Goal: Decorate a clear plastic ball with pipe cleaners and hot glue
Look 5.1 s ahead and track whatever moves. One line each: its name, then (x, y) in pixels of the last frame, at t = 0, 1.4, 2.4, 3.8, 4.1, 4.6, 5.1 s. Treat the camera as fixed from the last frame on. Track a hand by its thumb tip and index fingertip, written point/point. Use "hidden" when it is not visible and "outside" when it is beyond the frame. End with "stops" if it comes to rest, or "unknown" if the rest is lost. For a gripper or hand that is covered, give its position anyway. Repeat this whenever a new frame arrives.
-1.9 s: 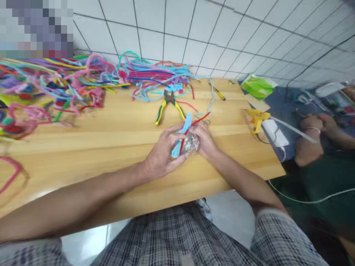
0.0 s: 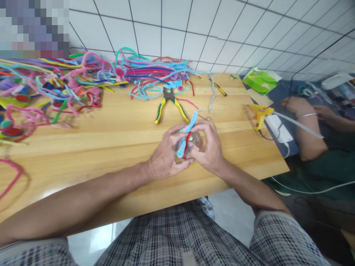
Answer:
left hand: (190, 158)/(189, 135) (189, 153)/(188, 139) (188, 152)/(190, 137) (189, 152)/(190, 133) (189, 152)/(188, 137) stops

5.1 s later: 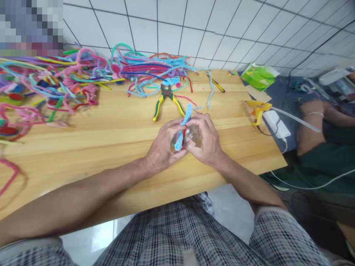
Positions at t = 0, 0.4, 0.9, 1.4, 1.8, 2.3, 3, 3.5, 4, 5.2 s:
red pipe cleaner: (185, 132) (185, 132) (185, 137) (186, 131) (187, 133) (188, 129) (189, 141) (186, 140) (183, 138) (191, 121)
right hand: (187, 138)/(185, 126) (186, 140)/(186, 125) (186, 133)/(187, 121) (183, 142)/(185, 121) (188, 139)/(187, 123) (189, 138)/(189, 125) (189, 133)/(193, 123) (189, 137)/(189, 128) (185, 141)/(185, 130) (184, 138)/(184, 124)

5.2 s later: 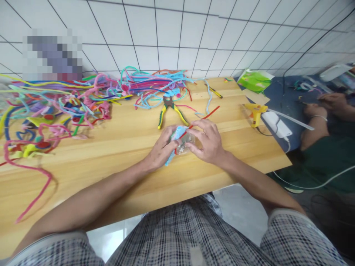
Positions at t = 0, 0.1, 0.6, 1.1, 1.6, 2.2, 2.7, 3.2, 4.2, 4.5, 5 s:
red pipe cleaner: (191, 127) (190, 127) (187, 133) (191, 135) (192, 137) (190, 139) (188, 142) (188, 140) (202, 139) (200, 134) (200, 135)
yellow hot glue gun: (256, 110) (256, 110) (256, 110) (256, 110) (256, 110) (256, 110) (256, 110) (256, 110) (252, 108) (252, 115) (219, 150)
left hand: (179, 141)/(182, 129) (180, 141)/(183, 129) (180, 142)/(185, 130) (182, 149)/(188, 132) (183, 153)/(189, 133) (186, 150)/(189, 135) (184, 148)/(189, 136) (184, 147)/(189, 137) (185, 151)/(189, 138) (184, 147)/(185, 135) (185, 150)/(188, 136)
right hand: (185, 143)/(185, 130) (186, 142)/(185, 131) (188, 146)/(186, 136) (190, 151)/(187, 140) (192, 152)/(188, 144) (189, 155)/(185, 144) (187, 158)/(185, 141) (185, 158)/(184, 143) (240, 112)/(248, 114) (239, 123)/(239, 121) (214, 156)/(213, 153)

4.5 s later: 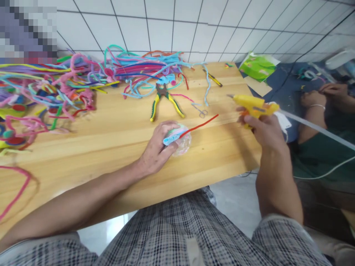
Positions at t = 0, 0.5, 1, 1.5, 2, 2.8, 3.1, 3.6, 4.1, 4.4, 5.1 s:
yellow hot glue gun: (254, 106) (216, 145) (215, 149) (216, 148) (216, 148) (215, 147) (216, 146) (216, 145) (216, 143) (213, 147) (216, 144)
right hand: (239, 115)/(239, 112) (211, 152)/(210, 148) (210, 155)/(206, 149) (211, 154)/(211, 153) (211, 154)/(215, 155) stops

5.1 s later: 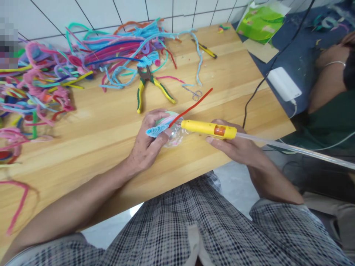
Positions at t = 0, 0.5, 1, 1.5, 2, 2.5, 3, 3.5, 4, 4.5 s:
red pipe cleaner: (188, 110) (188, 110) (187, 110) (189, 110) (180, 118) (177, 123) (175, 125) (178, 123) stops
yellow hot glue gun: (209, 129) (208, 131) (245, 102) (247, 70) (243, 69) stops
right hand: (204, 138)/(212, 141) (203, 140)/(212, 143) (231, 112)/(229, 109) (238, 79)/(241, 82) (190, 129)/(176, 130) (183, 121)/(176, 121) (183, 121)/(174, 127) (181, 122)/(174, 129) (178, 125)/(178, 129) (178, 126)/(174, 131)

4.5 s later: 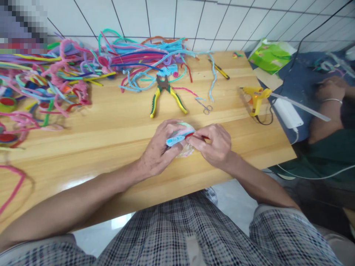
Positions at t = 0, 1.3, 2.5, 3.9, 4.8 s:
left hand: (185, 144)/(190, 130) (186, 144)/(191, 132) (185, 144)/(191, 132) (147, 130)/(183, 123) (187, 145)/(181, 119)
right hand: (190, 137)/(186, 141) (197, 137)/(186, 140) (203, 137)/(190, 137) (187, 152)/(197, 129) (189, 129)/(190, 117)

